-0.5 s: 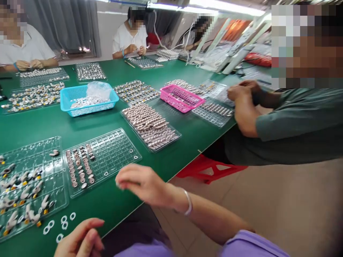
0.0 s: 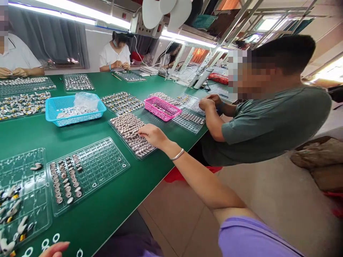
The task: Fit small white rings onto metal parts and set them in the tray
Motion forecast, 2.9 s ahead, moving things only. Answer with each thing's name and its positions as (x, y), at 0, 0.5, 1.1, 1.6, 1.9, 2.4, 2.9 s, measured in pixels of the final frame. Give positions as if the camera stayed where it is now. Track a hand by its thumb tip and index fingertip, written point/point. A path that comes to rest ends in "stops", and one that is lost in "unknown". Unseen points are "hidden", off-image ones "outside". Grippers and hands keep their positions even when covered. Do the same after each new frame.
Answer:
small white and black earbud part: (36, 167) (36, 167) (30, 170) (72, 237) (79, 241) (80, 247) (83, 255)
right hand: (140, 134)/(139, 136) (140, 137)/(139, 139) (113, 181)/(107, 183) (79, 243)/(76, 238) (85, 241)/(82, 241) (90, 246)/(81, 246) (91, 252)/(86, 256)

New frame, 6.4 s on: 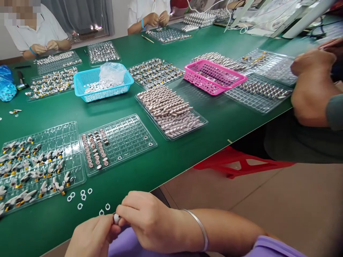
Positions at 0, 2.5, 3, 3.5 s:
small white and black earbud part: (116, 218) (117, 229) (118, 228) (118, 226)
right hand: (127, 215)/(127, 227) (128, 232)/(115, 223) (131, 222)/(122, 234) (127, 221)/(125, 235)

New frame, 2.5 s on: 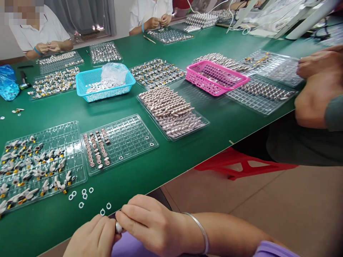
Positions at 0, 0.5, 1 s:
right hand: (130, 230)/(117, 222) (132, 221)/(123, 233) (129, 220)/(126, 234)

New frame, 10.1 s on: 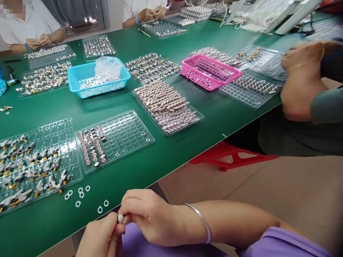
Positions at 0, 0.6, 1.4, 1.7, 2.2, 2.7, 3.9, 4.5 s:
small white and black earbud part: (121, 218) (138, 205) hidden hidden hidden hidden (119, 198) (125, 196)
left hand: (122, 224)/(122, 241) (142, 205)/(140, 223) (140, 188)/(152, 221) (136, 186)/(161, 214) (145, 214)/(153, 225) (135, 199)/(140, 191) (117, 204)/(122, 194) (123, 199)/(126, 189)
right hand: (127, 214)/(123, 225) (142, 205)/(135, 208) (144, 200)/(142, 197) (146, 201)/(145, 195) (149, 196)/(151, 194) (150, 196)/(150, 192) (122, 203)/(123, 201) (140, 211)/(130, 205)

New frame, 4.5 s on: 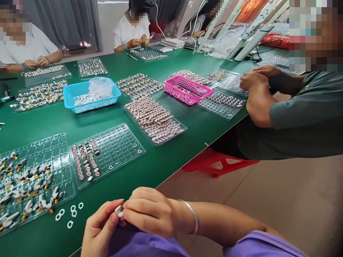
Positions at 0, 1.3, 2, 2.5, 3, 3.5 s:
small white and black earbud part: (120, 211) (131, 154) (154, 120) hidden hidden hidden
white earbud part with orange tab: (21, 165) (21, 165) (21, 165) (21, 165) (15, 168) (96, 218)
right hand: (134, 224)/(125, 220) (135, 154)/(135, 156) (153, 120)/(155, 117) (154, 126)/(155, 128) (129, 160)/(126, 160) (100, 218)/(94, 218)

